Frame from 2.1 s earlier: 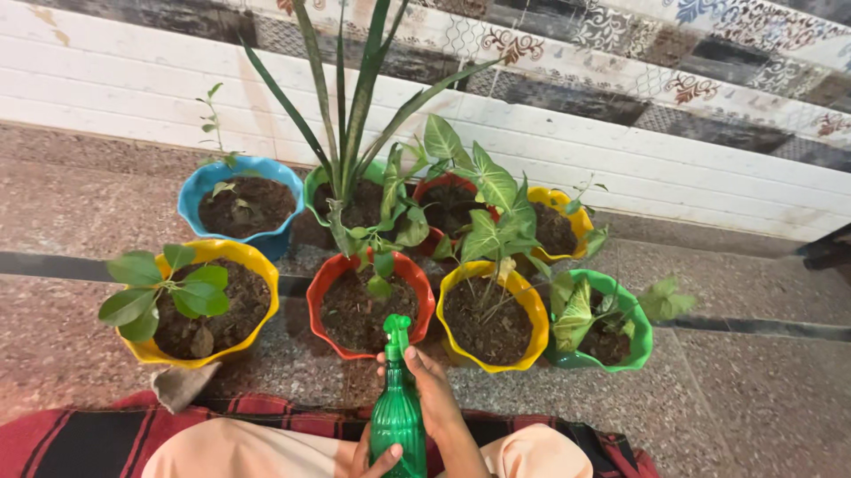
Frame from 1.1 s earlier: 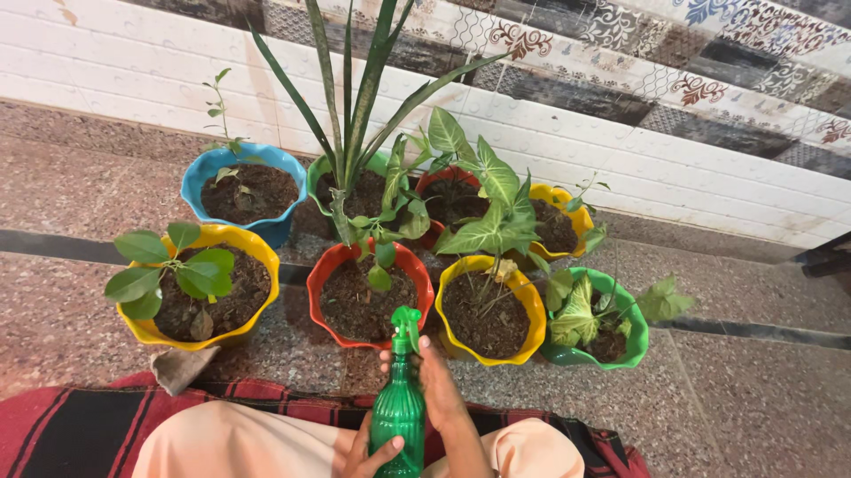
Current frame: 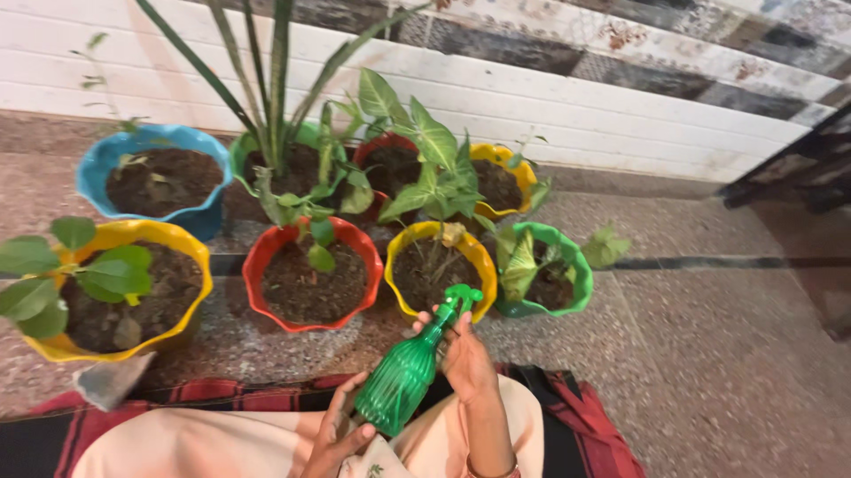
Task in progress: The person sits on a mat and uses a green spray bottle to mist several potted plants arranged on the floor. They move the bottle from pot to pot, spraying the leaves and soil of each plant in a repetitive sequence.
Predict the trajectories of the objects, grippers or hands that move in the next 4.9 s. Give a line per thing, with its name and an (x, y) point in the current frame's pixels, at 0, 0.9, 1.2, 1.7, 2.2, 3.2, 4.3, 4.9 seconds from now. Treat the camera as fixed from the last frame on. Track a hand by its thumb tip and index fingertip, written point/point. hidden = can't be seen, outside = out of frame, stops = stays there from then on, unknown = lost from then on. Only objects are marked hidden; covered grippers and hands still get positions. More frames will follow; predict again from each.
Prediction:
green spray bottle: (408, 368) (414, 368) (477, 336) (502, 329) (522, 308) (500, 239) (397, 228) (374, 218)
left hand: (369, 427)/(362, 377) (374, 417)/(366, 371) (443, 378)/(422, 329) (477, 357)/(460, 316) (487, 335)/(475, 292) (490, 270)/(462, 250) (391, 265)/(382, 261) (388, 265)/(377, 264)
right hand: (464, 317)/(437, 311) (454, 321)/(439, 313) (545, 317)/(514, 301) (554, 316)/(535, 301) (586, 301)/(563, 278) (537, 207)/(518, 205) (400, 174)/(391, 185) (363, 148)/(354, 169)

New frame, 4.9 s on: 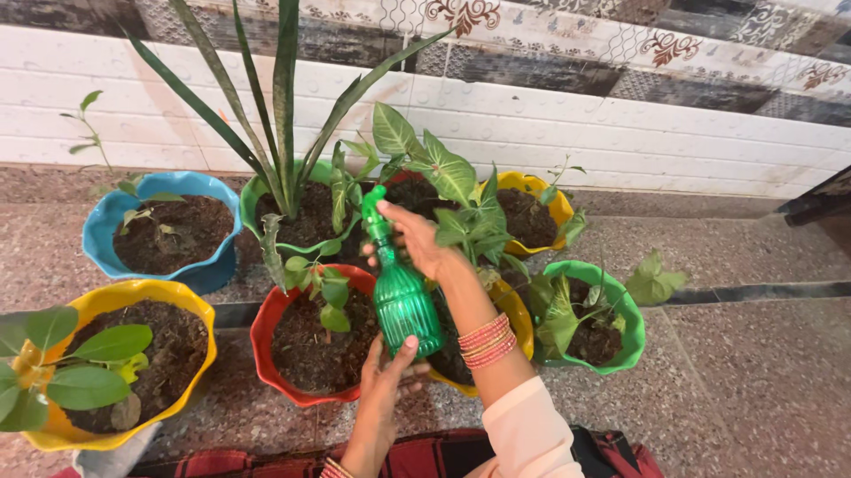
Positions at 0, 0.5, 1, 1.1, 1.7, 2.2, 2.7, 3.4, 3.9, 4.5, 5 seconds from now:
green spray bottle: (396, 283) (361, 292) (357, 293) (346, 285) (201, 314) (208, 322) (209, 377) (249, 439) (261, 446) (385, 477) (394, 466)
left hand: (412, 340)/(400, 331) (366, 340)/(371, 339) (350, 346)/(357, 337) (336, 352)/(344, 332) (194, 377)/(218, 362) (193, 386)/(226, 378) (240, 440)/(250, 414) outside/(279, 454) outside/(291, 449) outside outside/(387, 477)
right hand: (383, 208)/(374, 228) (342, 229)/(339, 233) (341, 223)/(338, 232) (338, 201)/(329, 216) (169, 252)/(175, 263) (184, 260)/(191, 274) (160, 306)/(159, 328) (178, 406)/(180, 409) (206, 417)/(202, 410) (391, 406)/(368, 408) (408, 408)/(381, 401)

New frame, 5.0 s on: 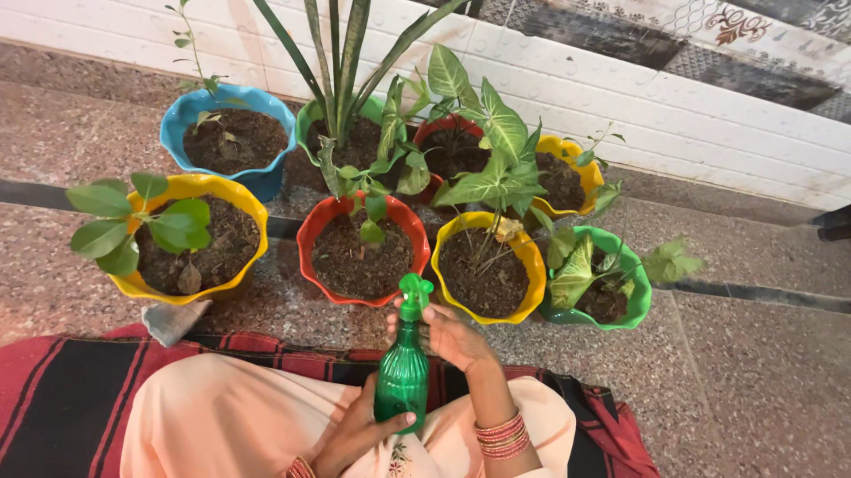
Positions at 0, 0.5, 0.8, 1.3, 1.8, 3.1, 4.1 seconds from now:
green spray bottle: (404, 360) (402, 360) (438, 351) (444, 346) (445, 343) (545, 325) (544, 234)
left hand: (412, 419)/(394, 373) (408, 416)/(393, 372) (421, 397)/(393, 345) (414, 381)/(398, 349) (415, 384)/(398, 348) (521, 359)/(494, 311) (556, 271)/(520, 245)
right hand: (426, 311)/(401, 304) (420, 307)/(399, 301) (489, 308)/(470, 300) (506, 301)/(479, 295) (499, 301)/(479, 295) (603, 311)/(583, 304) (577, 192)/(556, 201)

